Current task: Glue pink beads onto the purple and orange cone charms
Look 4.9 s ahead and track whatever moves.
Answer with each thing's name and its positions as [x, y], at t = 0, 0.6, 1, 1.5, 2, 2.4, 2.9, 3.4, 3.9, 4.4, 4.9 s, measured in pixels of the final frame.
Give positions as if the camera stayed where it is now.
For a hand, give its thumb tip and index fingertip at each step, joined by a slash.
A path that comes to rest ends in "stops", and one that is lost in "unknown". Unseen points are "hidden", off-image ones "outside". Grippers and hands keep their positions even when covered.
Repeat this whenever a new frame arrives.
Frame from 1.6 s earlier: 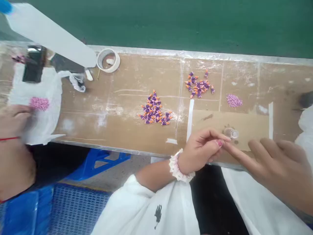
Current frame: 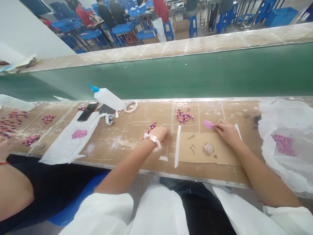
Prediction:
purple and orange cone charm: hidden hidden hidden [180, 120] [209, 138] [206, 137] [205, 141] [208, 142] [195, 127] [195, 128] [197, 130]
small pink bead: hidden hidden hidden [221, 129] [216, 134] [210, 139] [210, 141] [212, 144] [210, 146] [207, 146] [210, 144]
left hand: [168, 136]/[166, 132] [166, 132]/[165, 135] [166, 133]/[167, 135] [181, 118]/[179, 122] [213, 138]/[212, 145] [210, 137]/[209, 144] [209, 142]/[209, 144] [209, 143]/[210, 145] [196, 126]/[200, 131] [197, 127]/[197, 131] [200, 128]/[199, 135]
right hand: [216, 127]/[214, 129] [218, 128]/[216, 129] [216, 127]/[215, 130] [222, 123]/[223, 127] [216, 139]/[214, 140] [214, 142]/[210, 138] [212, 142]/[210, 140] [213, 145]/[214, 145] [213, 145]/[215, 148] [211, 148]/[213, 152] [212, 143]/[212, 146]

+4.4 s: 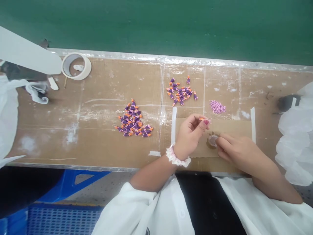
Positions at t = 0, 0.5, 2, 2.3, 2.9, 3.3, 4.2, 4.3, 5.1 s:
purple and orange cone charm: [204, 120] [209, 125] [224, 142] [224, 143] [226, 145] [184, 102] hidden hidden hidden
small pink bead: [215, 141] [223, 144] [225, 144] [226, 145] [229, 148] hidden hidden hidden hidden
small pink bead: hidden hidden hidden hidden hidden hidden [224, 129] [221, 136] [224, 139]
left hand: [210, 120]/[207, 124] [216, 126]/[210, 131] [229, 139]/[217, 143] [230, 139]/[218, 144] [228, 146]/[225, 145] [190, 104]/[186, 102] [215, 130]/[215, 130] [221, 136]/[220, 137] [225, 139]/[222, 143]
right hand: [221, 145]/[223, 150] [226, 142]/[227, 147] [228, 143]/[228, 149] [229, 144]/[229, 149] [238, 141]/[240, 145] [232, 113]/[230, 113] [227, 127]/[226, 130] [224, 135]/[223, 139] [225, 140]/[227, 142]

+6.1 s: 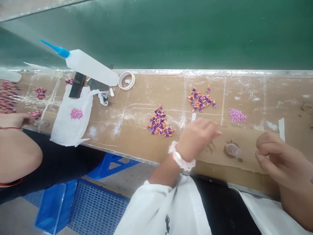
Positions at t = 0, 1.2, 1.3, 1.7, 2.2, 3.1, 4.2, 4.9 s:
purple and orange cone charm: hidden [182, 123] [181, 123] [181, 124] [198, 131] [236, 148] [217, 126] [232, 142]
small pink bead: [255, 153] [254, 155] [254, 154] [253, 156] [244, 153] [241, 152] [235, 152] [247, 153]
left hand: [217, 132]/[215, 128] [178, 119]/[179, 122] [180, 117]/[180, 120] [179, 126]/[177, 126] [206, 133]/[200, 133] [239, 152]/[239, 153] [221, 129]/[223, 129] [235, 143]/[231, 143]
right hand: [257, 152]/[259, 159] [257, 153]/[261, 161] [256, 153]/[261, 161] [255, 153]/[260, 162] [248, 152]/[250, 159] [244, 152]/[246, 158] [238, 152]/[240, 158] [249, 152]/[252, 158]

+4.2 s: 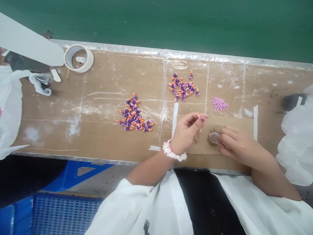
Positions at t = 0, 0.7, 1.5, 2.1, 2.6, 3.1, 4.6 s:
purple and orange cone charm: [201, 117] [216, 132] [221, 142] [218, 144] [186, 92] hidden hidden
small pink bead: [218, 141] [229, 142] [224, 144] [220, 146] hidden hidden hidden
small pink bead: hidden hidden hidden hidden hidden [224, 110] [224, 139]
left hand: [205, 119]/[207, 119] [219, 133]/[214, 133] [226, 145]/[220, 143] [224, 148]/[216, 146] [189, 92]/[184, 79] [192, 101]/[188, 90] [224, 141]/[222, 142]
right hand: [220, 140]/[223, 147] [231, 140]/[234, 147] [225, 145]/[229, 150] [222, 146]/[222, 152] [231, 113]/[228, 114] [227, 112]/[224, 114] [227, 139]/[226, 141]

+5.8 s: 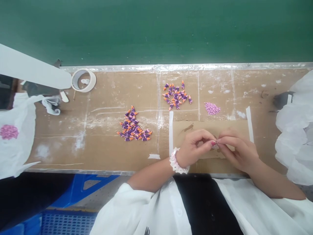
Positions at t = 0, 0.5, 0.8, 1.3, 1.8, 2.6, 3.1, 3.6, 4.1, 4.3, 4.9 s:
purple and orange cone charm: hidden hidden hidden hidden [159, 123] [200, 127] [209, 136] [210, 139] [210, 139] [211, 139] [195, 118]
small pink bead: [217, 142] [218, 144] [220, 146] [222, 144] [217, 144] [213, 143] [220, 142] [215, 143] [215, 144] [215, 144] [198, 120]
left hand: [215, 143]/[216, 146] [215, 148]/[220, 148] [217, 148]/[220, 149] [143, 132]/[146, 132] [162, 125]/[163, 126] [206, 130]/[202, 130] [212, 136]/[210, 135] [215, 140]/[212, 139] [217, 142]/[212, 139] [217, 144]/[213, 140] [198, 118]/[194, 118]
right hand: [219, 144]/[217, 146] [221, 144]/[220, 149] [222, 146]/[223, 151] [223, 143]/[226, 148] [219, 144]/[221, 149] [217, 144]/[218, 150] [221, 142]/[224, 147] [218, 142]/[219, 148] [218, 143]/[218, 149] [218, 145]/[218, 150] [226, 126]/[224, 125]

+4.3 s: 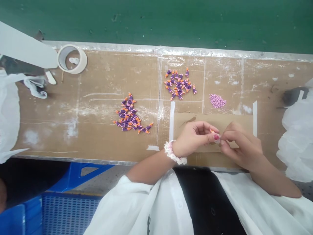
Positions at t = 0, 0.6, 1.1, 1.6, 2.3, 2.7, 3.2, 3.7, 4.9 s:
purple and orange cone charm: [215, 134] [200, 110] [185, 94] hidden hidden hidden hidden hidden hidden
purple and orange cone charm: [149, 127] [149, 127] [149, 127] [149, 127] [149, 127] [149, 127] [149, 127] hidden [203, 126]
small pink bead: [220, 138] [202, 112] hidden hidden hidden hidden hidden hidden hidden
small pink bead: hidden hidden hidden [224, 109] [217, 131] [216, 134] [218, 137] [230, 135] [217, 137]
left hand: [223, 139]/[217, 134] [204, 110]/[199, 110] [188, 96]/[186, 93] [208, 116]/[207, 117] [219, 132]/[214, 134] [213, 137]/[210, 138] [214, 137]/[212, 141] [165, 130]/[166, 126] [208, 129]/[203, 128]
right hand: [222, 140]/[223, 145] [232, 121]/[230, 120] [223, 110]/[221, 111] [227, 110]/[225, 114] [218, 133]/[219, 133] [217, 135]/[220, 139] [219, 136]/[221, 142] [232, 135]/[236, 140] [222, 139]/[222, 143]

